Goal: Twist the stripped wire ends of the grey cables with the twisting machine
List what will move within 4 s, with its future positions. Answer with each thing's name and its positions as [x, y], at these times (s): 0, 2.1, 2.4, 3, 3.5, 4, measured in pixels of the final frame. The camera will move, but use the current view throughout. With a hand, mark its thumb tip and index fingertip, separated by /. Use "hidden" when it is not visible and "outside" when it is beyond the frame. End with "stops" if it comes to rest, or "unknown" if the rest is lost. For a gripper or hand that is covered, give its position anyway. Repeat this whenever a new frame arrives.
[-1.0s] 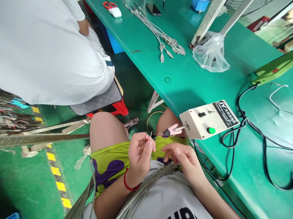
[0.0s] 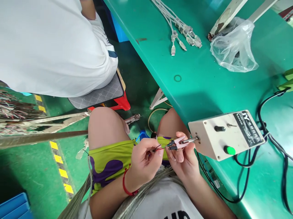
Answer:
grey cable with stripped red and black wire ends: [156, 149] [151, 161] [169, 178] [173, 183] [169, 183] [174, 192]
left hand: [161, 149]/[160, 150] [156, 161]/[158, 161] [169, 178]/[172, 180] [174, 183]/[176, 185] [173, 182]/[175, 184] [177, 208]/[182, 206]

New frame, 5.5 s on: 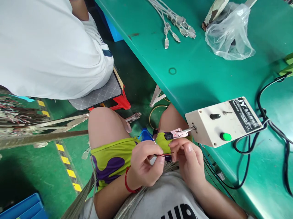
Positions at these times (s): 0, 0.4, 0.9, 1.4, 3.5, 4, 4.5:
grey cable with stripped red and black wire ends: [158, 156] [153, 145] [155, 140] [155, 140] [155, 141] [154, 141] [149, 142]
left hand: [162, 155]/[163, 156] [156, 144]/[158, 145] [159, 140]/[159, 141] [159, 140]/[159, 141] [159, 140]/[160, 143] [158, 141]/[159, 143] [153, 143]/[155, 144]
right hand: [184, 142]/[170, 148] [187, 133]/[172, 125] [184, 128]/[172, 125] [185, 131]/[172, 123] unknown

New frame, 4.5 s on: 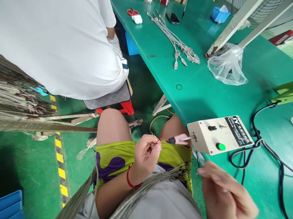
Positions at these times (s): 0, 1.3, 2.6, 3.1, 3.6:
right hand: [206, 181]/[201, 173] [186, 138]/[174, 132] unknown

